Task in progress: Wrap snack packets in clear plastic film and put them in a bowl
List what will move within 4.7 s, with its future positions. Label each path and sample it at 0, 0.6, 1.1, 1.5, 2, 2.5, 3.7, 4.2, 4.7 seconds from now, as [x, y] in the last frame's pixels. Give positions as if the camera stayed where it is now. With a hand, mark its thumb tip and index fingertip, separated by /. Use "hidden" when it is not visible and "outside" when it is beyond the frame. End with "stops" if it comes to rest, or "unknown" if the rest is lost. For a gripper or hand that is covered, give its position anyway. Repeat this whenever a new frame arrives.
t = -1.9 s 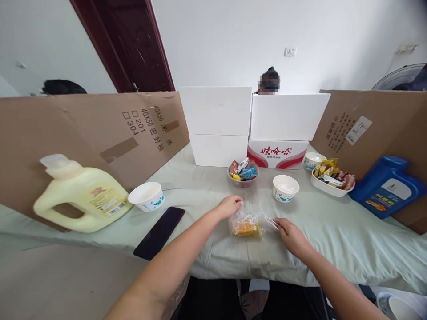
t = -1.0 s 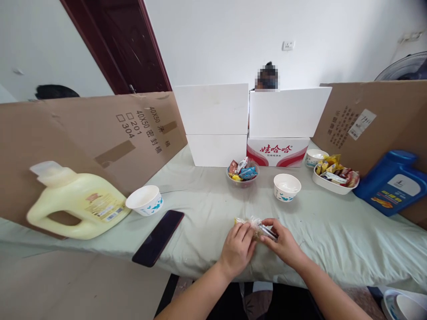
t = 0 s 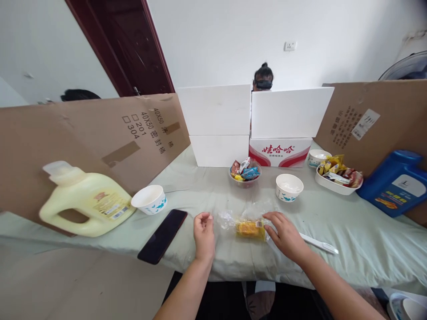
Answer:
yellow snack packet: [250, 229] [249, 226] [246, 225] [250, 223] [253, 188] hidden [249, 175] stops
clear plastic film sheet: [242, 222] [244, 220] [242, 227] [242, 227] [242, 227] [242, 227] [245, 227] [249, 233] [249, 224]
left hand: [212, 217]/[211, 217] [239, 230]/[243, 222] [235, 262]/[243, 255] [246, 226]/[249, 215] [251, 193]/[252, 187] [255, 176]/[251, 173] [213, 261]/[218, 235] [212, 253]/[215, 240] [218, 217]/[217, 206]
right hand: [266, 226]/[262, 218] [268, 229]/[263, 220] [276, 240]/[271, 241] [268, 214]/[262, 212] [265, 224]/[262, 226] [264, 224]/[262, 227] [276, 248]/[271, 236] [280, 257]/[278, 260] [279, 227]/[279, 221]

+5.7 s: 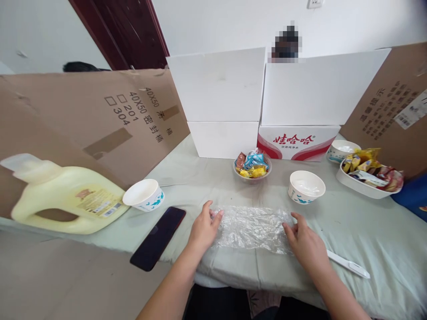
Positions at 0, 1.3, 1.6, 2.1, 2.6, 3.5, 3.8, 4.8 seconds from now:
clear plastic film sheet: [254, 229] [251, 228] [254, 229] [255, 229] [251, 223] [251, 220] [258, 237] [253, 234]
left hand: [219, 212]/[212, 203] [226, 227]/[224, 208] [212, 248]/[219, 242] [208, 236]/[213, 238] [214, 211]/[217, 209] [235, 226]/[233, 207] [245, 237]/[245, 226] [250, 278]/[262, 263]
right hand: [287, 225]/[291, 216] [275, 235]/[284, 214] [291, 262]/[286, 244] [299, 258]/[293, 255] [288, 220]/[286, 223] [262, 245]/[267, 216] [289, 292]/[287, 262] [257, 221]/[256, 221]

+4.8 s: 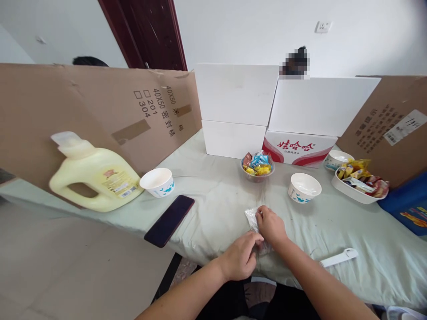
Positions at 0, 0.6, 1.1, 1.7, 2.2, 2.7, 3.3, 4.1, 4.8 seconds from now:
clear plastic film sheet: [255, 224] [266, 232] [268, 241] [266, 230] [261, 227] [264, 226] [267, 225] hidden hidden
white paper bowl with blue pattern: [304, 188] [304, 188] [304, 188] [304, 188] [304, 188] [304, 188] [304, 188] [302, 187] [316, 184]
left hand: [253, 258]/[264, 244] [255, 223]/[258, 224] [265, 235]/[269, 223] [264, 234]/[266, 213] [253, 223]/[263, 211] [261, 227]/[265, 223] [261, 231]/[261, 229] [251, 224]/[257, 227] [252, 224]/[259, 226]
right hand: [259, 213]/[258, 213] [275, 213]/[275, 212] [275, 281]/[262, 258] [270, 243]/[263, 244] [265, 220]/[262, 221] [263, 218]/[261, 218] [276, 213]/[273, 213] [293, 182]/[296, 188] [321, 191]/[317, 188]

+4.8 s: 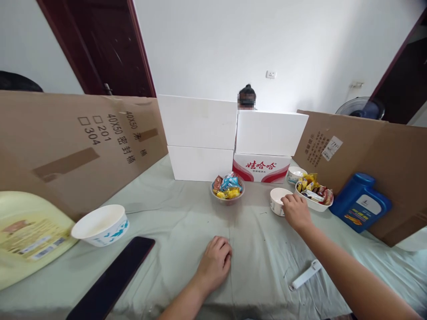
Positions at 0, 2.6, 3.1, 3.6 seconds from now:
yellow snack packet: [232, 193] [232, 193] [232, 193] [277, 220]
white paper bowl with blue pattern: [280, 201] [286, 194] [315, 182] [315, 182]
clear bowl of snack packets: [228, 188] [228, 188] [228, 188] [269, 210]
right hand: [285, 207]/[282, 204] [293, 203]/[290, 202] [299, 194]/[297, 183] [286, 224]/[288, 219]

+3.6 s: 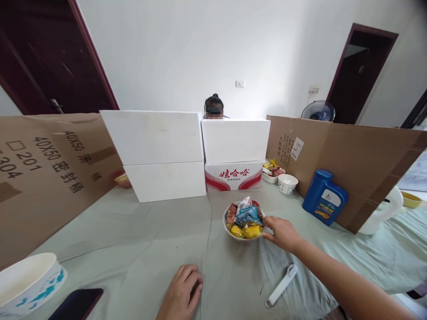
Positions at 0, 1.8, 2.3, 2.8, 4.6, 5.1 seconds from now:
clear bowl of snack packets: [244, 221] hidden hidden hidden [279, 186] [279, 186]
translucent pink bowl: [123, 180] [123, 180] [120, 186] hidden [171, 228] [155, 226]
bunch of assorted snack packets: hidden [100, 183] [114, 181] hidden [175, 225] [159, 231]
left hand: [199, 282]/[202, 287] [118, 208]/[117, 203] [133, 191]/[130, 189] unknown
right hand: [262, 233]/[264, 227] [168, 259]/[171, 260] unknown

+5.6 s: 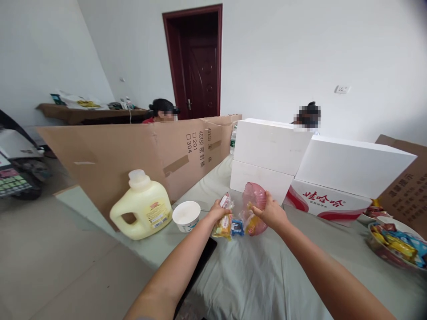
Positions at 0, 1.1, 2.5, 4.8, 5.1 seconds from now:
translucent pink bowl: [254, 209] [255, 212] [286, 224] stops
white paper bowl with blue pattern: [187, 216] [187, 216] [189, 214] [339, 244] [339, 244]
bunch of assorted snack packets: [228, 222] [221, 216] stops
yellow snack in clear film: hidden hidden [231, 254] [235, 245] [249, 271]
left hand: [233, 211]/[226, 202] [256, 233]/[260, 215] [202, 221]/[197, 218] [234, 247]/[238, 245] [251, 259]/[252, 261]
right hand: [252, 205]/[267, 192] [256, 213]/[268, 192] [353, 293]/[335, 287] unknown

